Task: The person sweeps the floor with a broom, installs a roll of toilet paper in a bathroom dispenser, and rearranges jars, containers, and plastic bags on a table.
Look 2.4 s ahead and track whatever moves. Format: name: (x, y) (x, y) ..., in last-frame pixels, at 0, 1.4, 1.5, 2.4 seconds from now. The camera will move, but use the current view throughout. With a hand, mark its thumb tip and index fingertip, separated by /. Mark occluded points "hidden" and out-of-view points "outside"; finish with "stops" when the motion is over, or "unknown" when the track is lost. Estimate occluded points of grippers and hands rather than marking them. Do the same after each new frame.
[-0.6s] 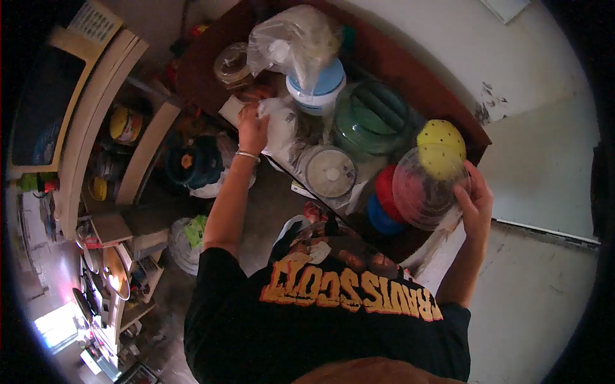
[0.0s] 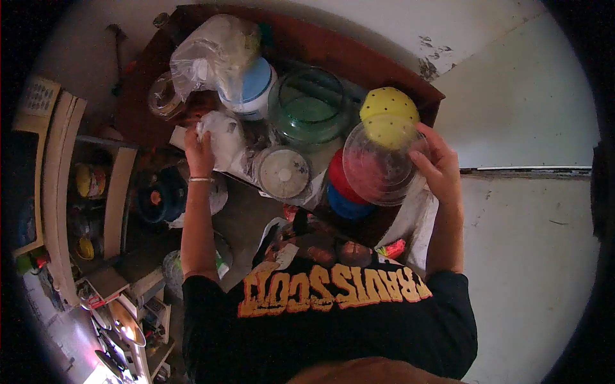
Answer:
clear round plastic lid: (385, 159) (342, 167) (337, 175) (329, 185)
left hand: (207, 134)/(200, 124) (212, 142)/(199, 137) (212, 144)/(198, 137) (213, 166)/(191, 158)
right hand: (412, 156)/(417, 127) (365, 157)/(372, 128) (358, 161)/(364, 132) (338, 163)/(344, 143)

